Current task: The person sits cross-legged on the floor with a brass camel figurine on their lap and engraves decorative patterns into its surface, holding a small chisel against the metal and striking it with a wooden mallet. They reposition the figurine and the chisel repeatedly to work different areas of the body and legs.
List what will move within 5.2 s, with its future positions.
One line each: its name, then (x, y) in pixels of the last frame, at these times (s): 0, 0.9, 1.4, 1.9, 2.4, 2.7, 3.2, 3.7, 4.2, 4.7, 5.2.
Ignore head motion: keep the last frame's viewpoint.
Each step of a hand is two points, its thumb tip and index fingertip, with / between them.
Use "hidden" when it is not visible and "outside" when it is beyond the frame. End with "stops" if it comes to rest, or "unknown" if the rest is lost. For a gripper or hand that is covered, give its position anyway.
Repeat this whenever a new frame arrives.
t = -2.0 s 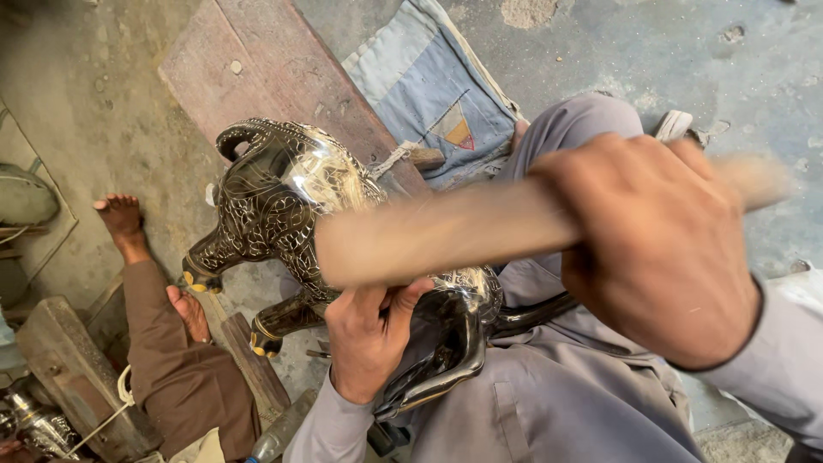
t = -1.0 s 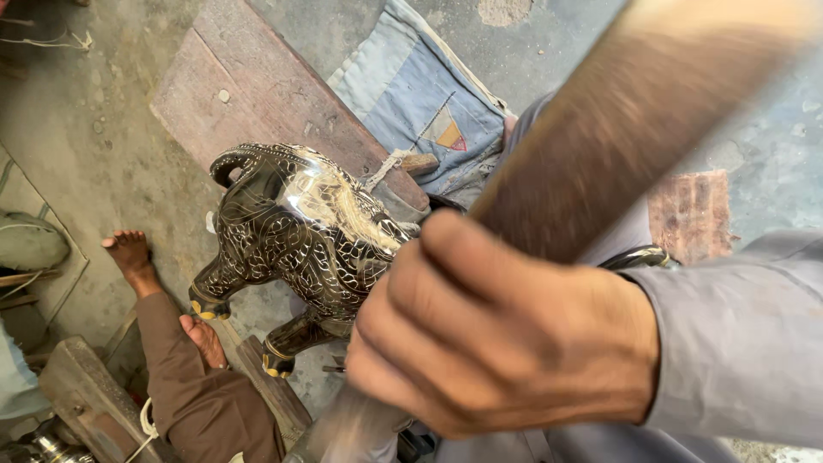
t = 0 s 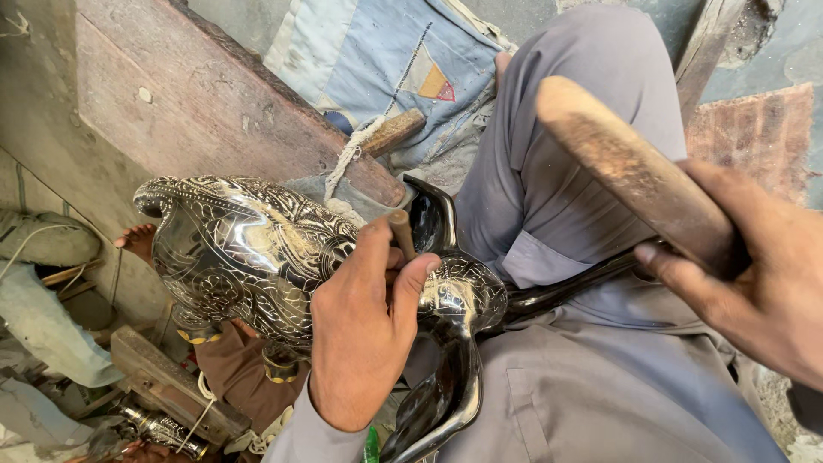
wooden mallet stick: (649, 180) (638, 211) (664, 150) (555, 157) (595, 135) (628, 204) (646, 154) (603, 162) (715, 161) (616, 229) (582, 215)
small metal chisel: (403, 237) (467, 210) (478, 214) (440, 224) (440, 224) (477, 218) (427, 263) (432, 252) (475, 253) (458, 265) (372, 339)
left hand: (430, 256)/(400, 227) (465, 245)/(457, 212) (466, 244)/(465, 214) (443, 258)/(440, 218) (449, 257)/(435, 219) (455, 250)/(456, 219) (446, 281)/(423, 242) (447, 276)/(429, 241) (462, 282)/(464, 249) (454, 292)/(445, 263) (409, 322)/(356, 322)
right hand: (641, 252)/(670, 166) (665, 275)/(670, 200) (659, 238)/(679, 153) (644, 207)/(614, 122) (656, 217)/(648, 126) (672, 251)/(677, 175) (656, 223)/(681, 134) (656, 216)/(619, 130) (699, 246)/(721, 169) (692, 261)/(672, 196) (645, 250)/(609, 180)

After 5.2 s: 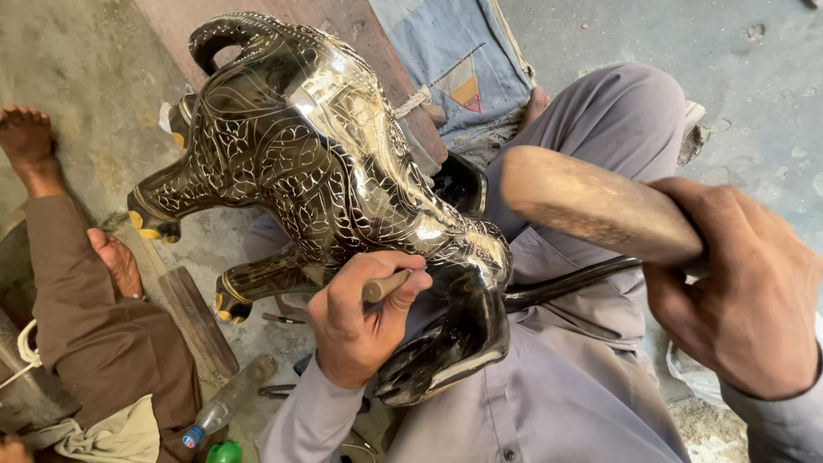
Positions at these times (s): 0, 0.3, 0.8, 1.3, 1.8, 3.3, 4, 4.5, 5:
wooden mallet stick: (617, 212) (525, 255) (590, 235) (716, 219) (626, 214) (480, 247) (450, 271) (607, 174) (714, 144)
small metal chisel: (386, 286) (413, 275) (461, 256) (510, 237) (453, 255) hidden hidden (452, 233) (479, 226)
left hand: (424, 279)/(381, 260) (430, 278)/(399, 267) (444, 264)/(446, 232) (478, 263)/(513, 220) (450, 266)/(447, 228) (417, 276)/(394, 274) (424, 271)/(393, 260) (444, 258)/(438, 215) (451, 252)/(470, 213)
right hand: (658, 250)/(657, 183) (637, 249)/(592, 175) (678, 243)/(664, 176) (645, 276)/(678, 225) (681, 242)/(674, 181) (552, 224)/(515, 168) (571, 241)/(492, 174) (665, 200)/(657, 142) (656, 193)/(661, 145)

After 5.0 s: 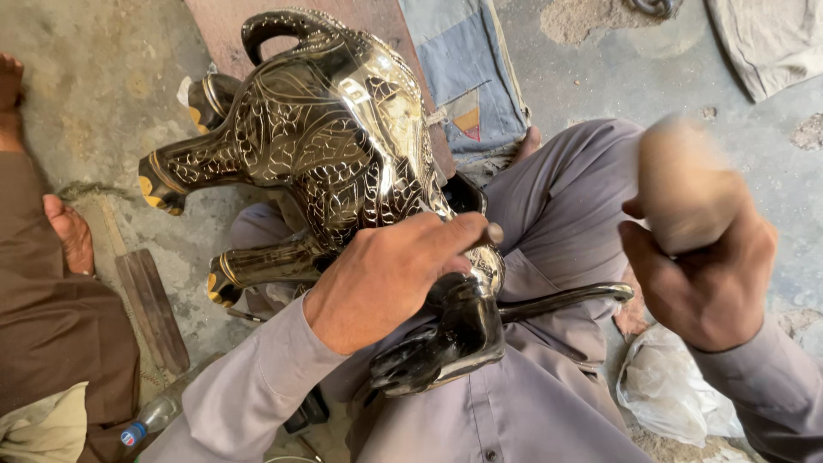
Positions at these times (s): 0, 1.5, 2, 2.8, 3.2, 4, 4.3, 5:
engraved black and brass animal figurine: (358, 152) (360, 155) (358, 146) (367, 135) (370, 137) (371, 150) (369, 153) (366, 158)
wooden mallet stick: (688, 193) (600, 200) (597, 221) (646, 248) (628, 253) (605, 292) (670, 311) (581, 196)
small metal chisel: (486, 237) (391, 236) (485, 197) (520, 203) (533, 224) (519, 273) (520, 282) (392, 271)
left hand: (455, 258)/(481, 223) (427, 252)/(396, 214) (483, 230)/(494, 173) (499, 241)/(520, 183) (499, 229)/(534, 211) (479, 263)/(522, 254) (480, 263)/(519, 266) (435, 255)/(394, 251)
right hand: (637, 229)/(646, 188) (617, 227)/(629, 187) (607, 236)/(602, 191) (600, 290)/(636, 276) (586, 293)/(635, 261) (566, 306)/(622, 282) (573, 307)/(623, 287) (608, 202)/(596, 160)

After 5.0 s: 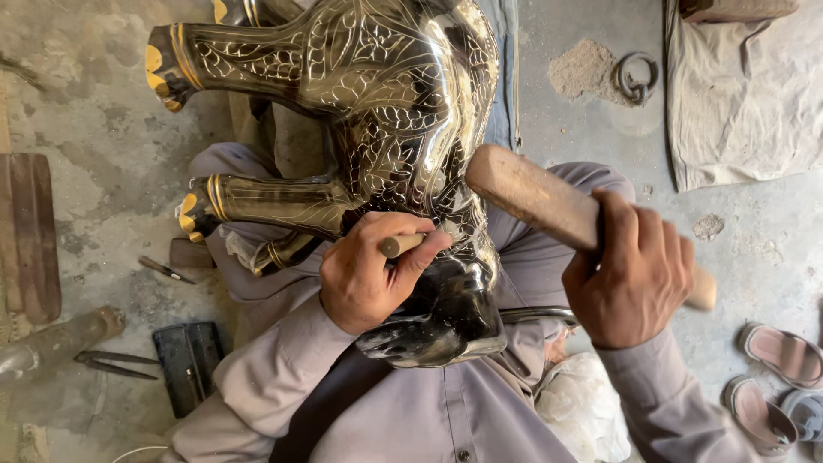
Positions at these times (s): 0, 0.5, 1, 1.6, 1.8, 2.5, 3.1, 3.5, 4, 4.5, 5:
wooden mallet stick: (579, 221) (527, 256) (625, 158) (611, 173) (570, 180) (491, 270) (641, 237) (658, 283) (691, 269) (574, 254) (640, 273)
small metal chisel: (401, 244) (447, 219) (494, 193) (469, 205) (477, 208) (504, 217) (530, 226) (537, 243) (523, 227) (516, 239) (498, 217)
left hand: (446, 240)/(413, 224) (435, 234)/(414, 212) (480, 222)/(480, 184) (472, 222)/(470, 186) (455, 227)/(437, 204) (439, 261)/(440, 244) (489, 221)/(530, 207) (494, 238)/(537, 232) (480, 229)/(520, 214) (476, 237)/(516, 221) (469, 231)/(498, 209)
right hand: (598, 232)/(602, 192) (635, 227)/(617, 148) (645, 154)/(642, 125) (660, 171)/(659, 137) (653, 192)/(642, 141) (560, 254)/(540, 178) (596, 289)/(632, 294) (558, 321)/(599, 303) (564, 313)/(624, 277) (559, 308)/(601, 281) (557, 309)/(605, 284)

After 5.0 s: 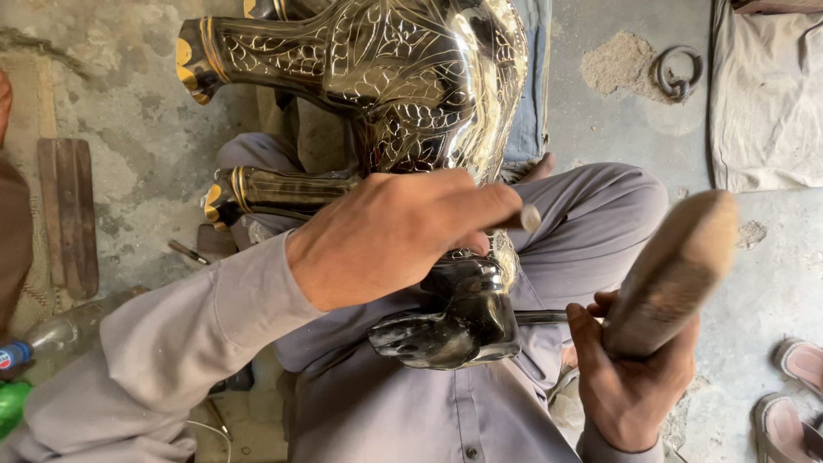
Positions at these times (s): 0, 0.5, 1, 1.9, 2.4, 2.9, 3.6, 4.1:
wooden mallet stick: (666, 283) (699, 244) (636, 226) (610, 317) (566, 288) (680, 252) (575, 216) (732, 245)
small metal chisel: (517, 220) (548, 209) (532, 204) (548, 277) (516, 222) (528, 233) (514, 237) (503, 240)
left hand: (486, 233)/(517, 212) (507, 233)/(546, 182) (503, 229)/(540, 190) (506, 263)/(543, 260) (500, 252)/(516, 205) (481, 237)/(523, 211) (450, 246)/(434, 217) (475, 254)/(500, 216)
right hand: (575, 315)/(628, 292) (620, 292)/(668, 267) (668, 269)/(699, 231) (600, 315)/(640, 304) (582, 316)/(596, 280) (667, 262)/(706, 240) (703, 264)/(679, 175) (671, 274)/(698, 246)

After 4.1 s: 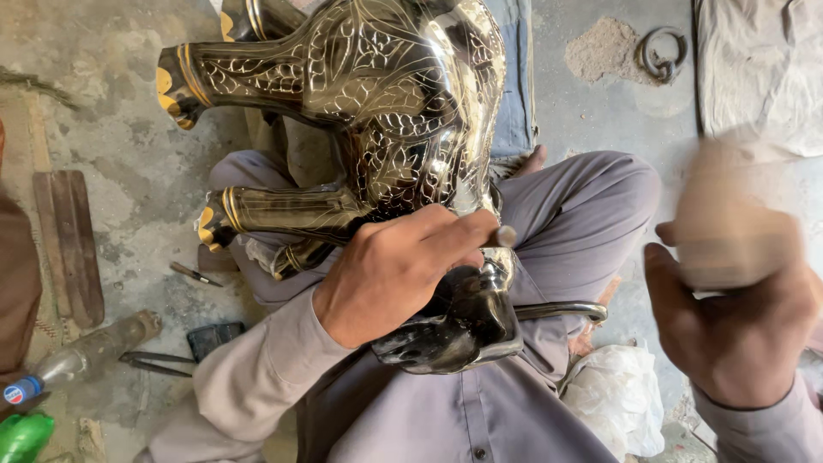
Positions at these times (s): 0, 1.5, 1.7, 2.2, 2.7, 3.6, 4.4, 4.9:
engraved black and brass animal figurine: (414, 122) (411, 120) (410, 122) (404, 125) (414, 123) (389, 123) (348, 130) (348, 130)
wooden mallet stick: (727, 225) (698, 235) (615, 207) (645, 127) (614, 268) (623, 226) (661, 209) (455, 117)
small metal chisel: (499, 238) (505, 234) (445, 219) (432, 225) (512, 265) (449, 227) (125, 288) (140, 274)
left hand: (473, 254)/(494, 215) (458, 241)/(495, 219) (455, 242)/(450, 210) (452, 245)/(437, 214) (473, 262)/(506, 252) (453, 252)/(445, 221) (148, 274)/(130, 271) (251, 252)/(198, 238)
right hand: (669, 259)/(693, 229) (648, 249)/(682, 217) (663, 227)/(655, 186) (707, 217)/(670, 141) (633, 246)/(659, 230) (658, 237)/(662, 178) (614, 216)/(676, 190) (448, 213)/(517, 142)

